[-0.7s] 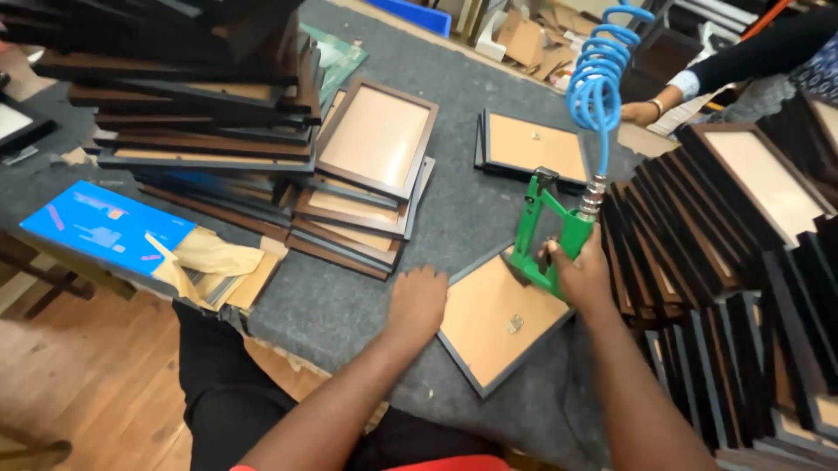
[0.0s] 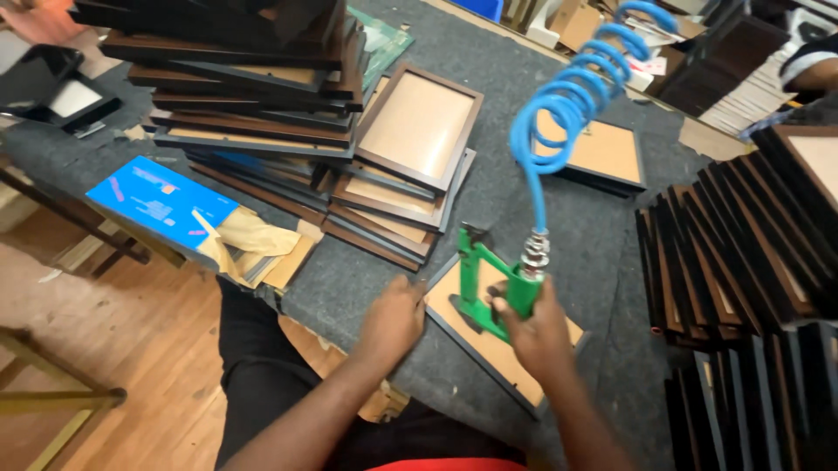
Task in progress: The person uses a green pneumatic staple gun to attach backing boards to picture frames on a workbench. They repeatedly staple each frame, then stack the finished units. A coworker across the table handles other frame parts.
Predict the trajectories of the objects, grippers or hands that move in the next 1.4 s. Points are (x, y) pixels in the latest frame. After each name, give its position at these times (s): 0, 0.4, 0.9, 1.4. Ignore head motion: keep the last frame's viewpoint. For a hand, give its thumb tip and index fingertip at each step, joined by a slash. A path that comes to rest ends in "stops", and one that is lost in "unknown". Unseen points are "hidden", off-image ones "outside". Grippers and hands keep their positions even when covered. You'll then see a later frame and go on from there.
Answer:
green pneumatic staple gun: (498, 285) (492, 231) (536, 284) (539, 233)
dark picture frame with backing board: (498, 334) (491, 325) (506, 323) (510, 318)
left hand: (422, 297)/(422, 279) (419, 295)/(416, 291) (460, 356)/(463, 308) (441, 314)/(445, 298)
right hand: (500, 301)/(513, 282) (493, 254)/(512, 229) (537, 298)/(556, 280) (537, 252)/(558, 228)

